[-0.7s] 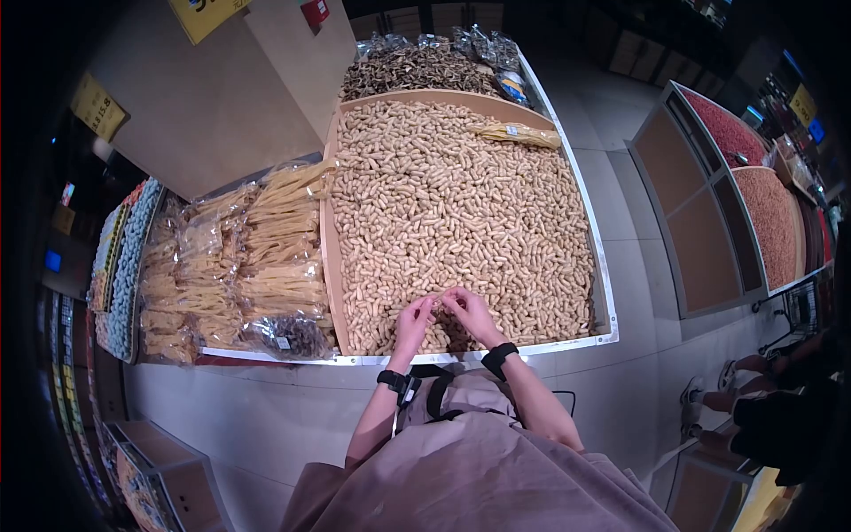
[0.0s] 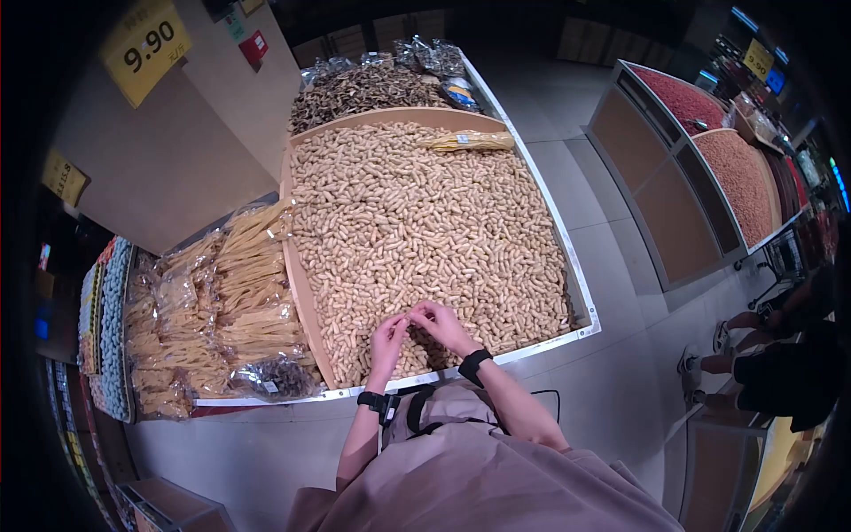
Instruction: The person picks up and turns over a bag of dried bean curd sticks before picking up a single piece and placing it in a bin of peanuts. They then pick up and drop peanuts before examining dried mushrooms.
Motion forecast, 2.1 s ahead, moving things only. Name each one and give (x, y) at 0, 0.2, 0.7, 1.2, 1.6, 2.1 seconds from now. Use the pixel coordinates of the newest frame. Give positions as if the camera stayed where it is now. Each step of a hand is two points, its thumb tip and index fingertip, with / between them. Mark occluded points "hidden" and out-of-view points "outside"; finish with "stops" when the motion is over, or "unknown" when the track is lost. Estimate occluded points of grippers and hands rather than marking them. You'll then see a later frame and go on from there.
peanut in shell: hidden hidden hidden (440, 302) (420, 309) (417, 309)
left hand: (404, 322)/(406, 315) (404, 322)/(405, 317) (405, 337)/(401, 333) (402, 332)/(403, 327) (402, 320)/(401, 315) (410, 319)/(405, 313)
right hand: (414, 316)/(415, 315) (428, 310)/(430, 312) (474, 328)/(469, 325) (441, 309)/(445, 302) (428, 311)/(429, 303) (426, 312)/(426, 303)

